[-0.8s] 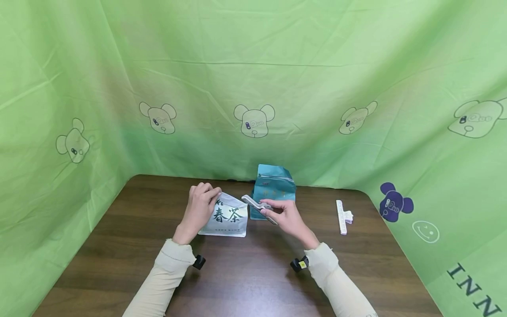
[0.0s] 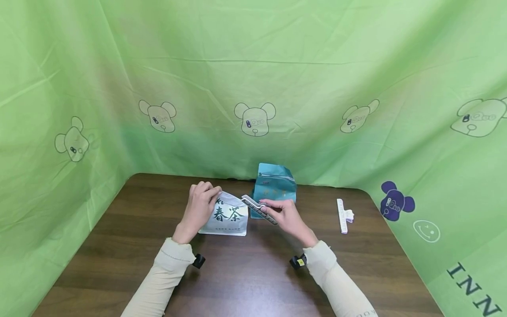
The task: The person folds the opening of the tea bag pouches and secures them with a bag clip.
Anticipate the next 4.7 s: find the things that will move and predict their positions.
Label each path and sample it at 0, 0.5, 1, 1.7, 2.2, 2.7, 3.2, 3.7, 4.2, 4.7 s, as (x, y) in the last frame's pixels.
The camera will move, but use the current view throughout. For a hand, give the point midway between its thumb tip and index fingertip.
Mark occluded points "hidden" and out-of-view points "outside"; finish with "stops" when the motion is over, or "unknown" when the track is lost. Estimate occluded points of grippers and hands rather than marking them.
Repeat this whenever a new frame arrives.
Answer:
black and white bag clip: (260, 208) (252, 206) (243, 202) (238, 199) (237, 197) (236, 197) (232, 194) (230, 193) stops
left hand: (235, 192) (236, 191) (236, 192) (235, 190) (235, 187) (233, 183) stops
right hand: (274, 205) (266, 203) (258, 200) (253, 196) (252, 195) (251, 194) (246, 190) (243, 187) stops

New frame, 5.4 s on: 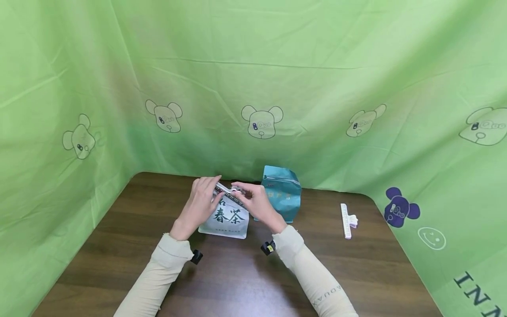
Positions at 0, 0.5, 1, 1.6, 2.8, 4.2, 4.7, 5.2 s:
white tea pouch with green characters: (226, 217) (225, 217) (224, 217) (224, 217) (229, 208) (228, 204) (225, 200) (225, 200)
black and white bag clip: (231, 195) (231, 193) (229, 196) (228, 196) (234, 189) stops
left hand: (236, 184) (236, 189) (235, 192) (236, 193) (241, 183) (244, 173) (274, 170) (291, 172)
right hand: (244, 189) (243, 192) (240, 196) (241, 197) (244, 187) (248, 177) (284, 169) (298, 174)

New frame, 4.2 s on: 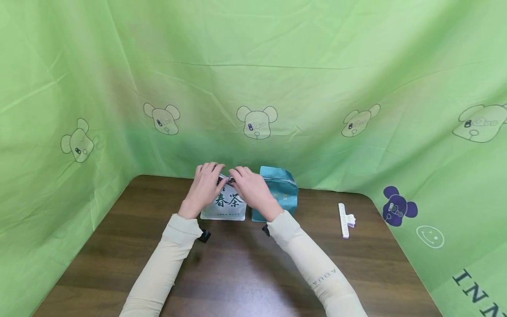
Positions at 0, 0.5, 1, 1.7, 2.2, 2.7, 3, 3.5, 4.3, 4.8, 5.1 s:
teal tea pouch: (278, 192) (278, 192) (277, 196) (277, 198) (281, 204) (265, 210) (259, 213) (260, 211) (263, 215) stops
left hand: (240, 172) (270, 169) (287, 171) (288, 175) (291, 179) (277, 185) (269, 188) (269, 187) (286, 196) stops
right hand: (244, 177) (280, 168) (294, 172) (296, 176) (300, 180) (286, 187) (277, 190) (284, 198) stops

